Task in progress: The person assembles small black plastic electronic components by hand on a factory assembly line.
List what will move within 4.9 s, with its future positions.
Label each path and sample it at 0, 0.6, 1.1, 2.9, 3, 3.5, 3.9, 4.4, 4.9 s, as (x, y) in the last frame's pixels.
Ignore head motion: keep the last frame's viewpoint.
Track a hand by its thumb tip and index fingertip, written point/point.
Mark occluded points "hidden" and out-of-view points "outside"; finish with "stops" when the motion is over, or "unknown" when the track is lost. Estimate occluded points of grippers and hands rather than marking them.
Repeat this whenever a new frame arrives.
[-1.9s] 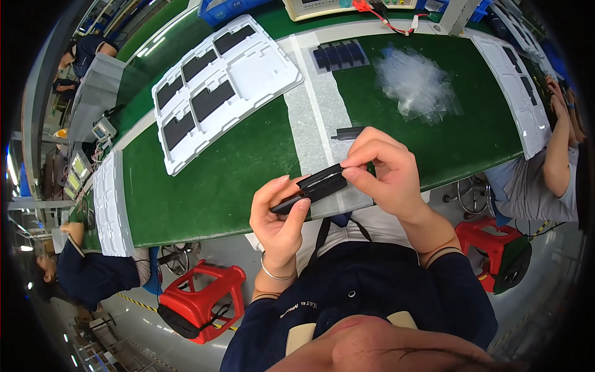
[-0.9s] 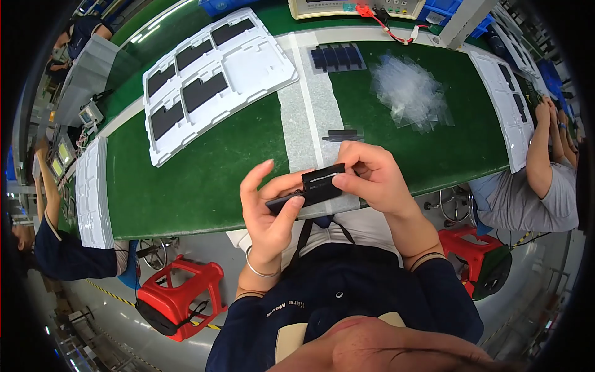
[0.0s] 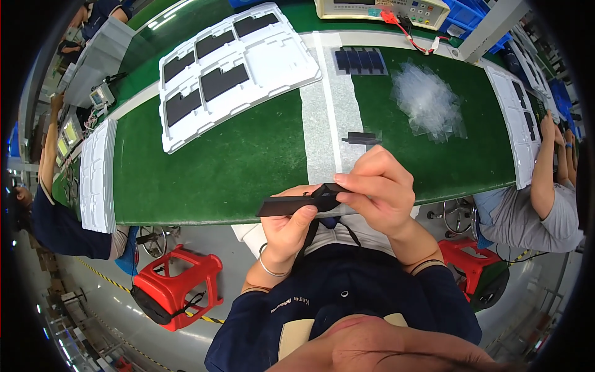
black L-shaped battery: (305, 201) (310, 201) (315, 196) (319, 197) (320, 198) (317, 196) (307, 198) (303, 185) (279, 101)
left hand: (311, 212)/(317, 188) (315, 210)/(321, 191) (309, 205)/(316, 185) (322, 201)/(332, 179) (322, 200)/(332, 180) (322, 197)/(331, 177) (314, 201)/(320, 173) (307, 189)/(310, 158) (272, 112)/(265, 99)
right hand: (335, 198)/(337, 178) (340, 211)/(340, 183) (371, 208)/(381, 181) (329, 164)/(331, 172) (328, 167)/(332, 173) (326, 170)/(331, 168) (324, 167)/(320, 168) (340, 130)/(328, 140) (364, 159)/(367, 152)

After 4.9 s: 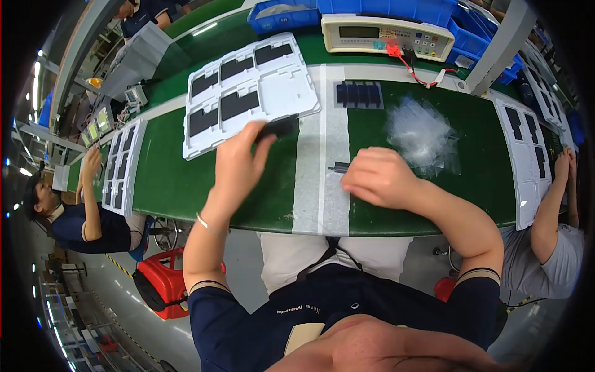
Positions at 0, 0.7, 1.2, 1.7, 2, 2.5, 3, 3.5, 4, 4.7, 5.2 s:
black L-shaped battery: (277, 128) (285, 87) stops
black adhesive strip: (340, 167) (340, 167) (340, 167) (340, 167) (340, 167) (340, 167) (340, 167) (340, 167) (340, 167) (332, 158) (327, 152)
left hand: (272, 137)/(267, 126) (275, 98)/(285, 86) (271, 267)/(280, 267) unknown
right hand: (349, 186)/(351, 180) (342, 193)/(339, 180) (348, 247)/(343, 203) (355, 247)/(331, 216) (362, 242)/(342, 217) (358, 242)/(342, 218) (353, 241)/(341, 221) (353, 240)/(341, 214) (358, 239)/(342, 209) (339, 196)/(336, 196) (343, 149)/(334, 142)

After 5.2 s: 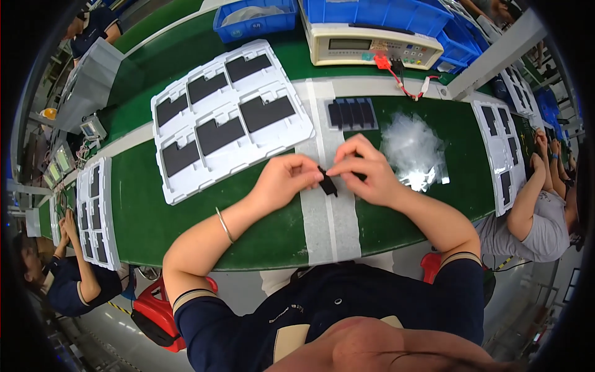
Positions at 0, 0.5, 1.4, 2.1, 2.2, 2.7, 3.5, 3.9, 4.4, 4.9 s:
black L-shaped battery: (220, 135) (220, 135) (220, 135) (220, 135) (220, 135) (216, 128) (334, 197) (334, 215) (329, 195) (334, 197)
black adhesive strip: (327, 183) (346, 198) (326, 206) (326, 201) stops
left hand: (320, 178)/(319, 178) (330, 199)/(333, 196) (318, 201)/(316, 194) (298, 179)/(296, 165) (256, 156)/(249, 137) (209, 139)/(199, 116) (319, 185)/(322, 189) (324, 200)/(326, 211) (313, 187)/(322, 191) (315, 194)/(318, 198)
right hand: (343, 179)/(335, 174) (335, 205)/(343, 194) (401, 137)/(406, 120) (402, 126)/(401, 122) (403, 127)/(402, 122) (394, 132)/(393, 128) (334, 188)/(333, 179) (322, 182)/(337, 195) (353, 167)/(333, 159) (350, 178)/(332, 171)

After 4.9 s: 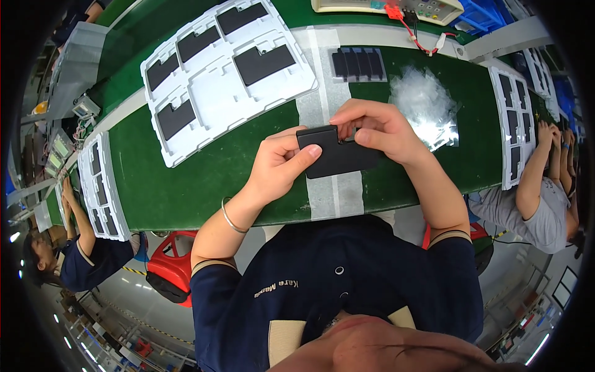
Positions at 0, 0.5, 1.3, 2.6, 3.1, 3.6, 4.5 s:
black L-shaped battery: (337, 153) (375, 128) (364, 148) (355, 156) stops
black adhesive strip: (329, 153) (329, 153) (332, 163) stops
left hand: (317, 148)/(321, 152) (314, 162)/(319, 149) (308, 189)/(319, 169) (313, 181)/(322, 171) stops
right hand: (354, 134)/(335, 126) (379, 127)/(377, 114) (378, 188)/(371, 187) (372, 204)/(354, 164) stops

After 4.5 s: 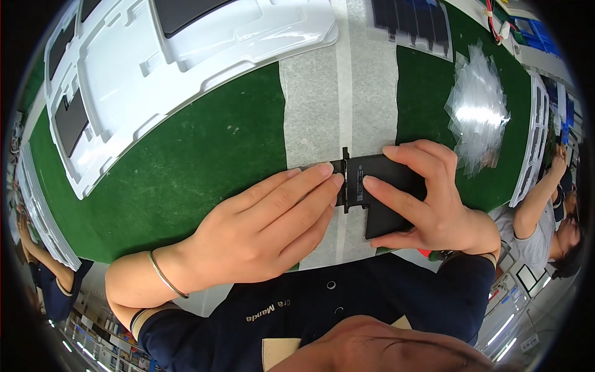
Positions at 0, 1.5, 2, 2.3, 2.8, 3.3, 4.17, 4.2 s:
black L-shaped battery: (384, 188) (369, 101) (350, 125) (352, 132) (358, 115) (342, 168) (357, 145) (357, 142)
black adhesive strip: (341, 180) (412, 40) (380, 84) (386, 98) (386, 76) (386, 89) (385, 119) (384, 117)
clear backing film: hidden (416, 37) (428, 90) (465, 96) hidden hidden hidden hidden
left hand: (306, 214)/(317, 204) (364, 146)/(353, 15) (326, 150)/(335, 71) (328, 157)/(338, 83) (327, 144)/(328, 56) (310, 173)/(329, 136) (330, 132)/(337, 117) (332, 131)/(337, 117)
right hand: (386, 240)/(373, 186) (407, 105)/(424, 88) (449, 97)/(453, 100) (475, 102)/(485, 99) (417, 140)/(422, 99) (383, 179)/(395, 160) (383, 151)/(394, 135) (382, 151)/(394, 137)

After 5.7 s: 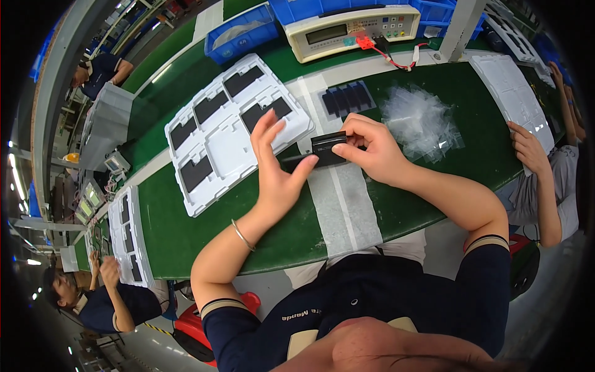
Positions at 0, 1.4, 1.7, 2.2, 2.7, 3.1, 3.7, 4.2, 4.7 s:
black L-shaped battery: (319, 154) (313, 151) (320, 155) (326, 159) (326, 167) (327, 169) (321, 163) (316, 158) (319, 155)
black adhesive strip: (328, 139) (317, 133) (322, 133) (337, 136) (337, 148) (338, 150) (329, 141) stops
left hand: (316, 161)/(287, 120) (314, 167)/(301, 126) (311, 162)/(291, 123) (320, 163)/(320, 143) (321, 166)/(327, 156) (321, 168)/(325, 163) (316, 150)/(308, 139) (308, 144)/(308, 138) (309, 143)/(305, 140)
right hand: (336, 151)/(345, 146) (320, 177)/(322, 123) (339, 141)/(337, 130) (344, 144)/(347, 141) (340, 158)/(336, 144) (341, 161)/(333, 146) (332, 152)/(344, 155) (326, 155)/(338, 155) (327, 152)/(339, 153)

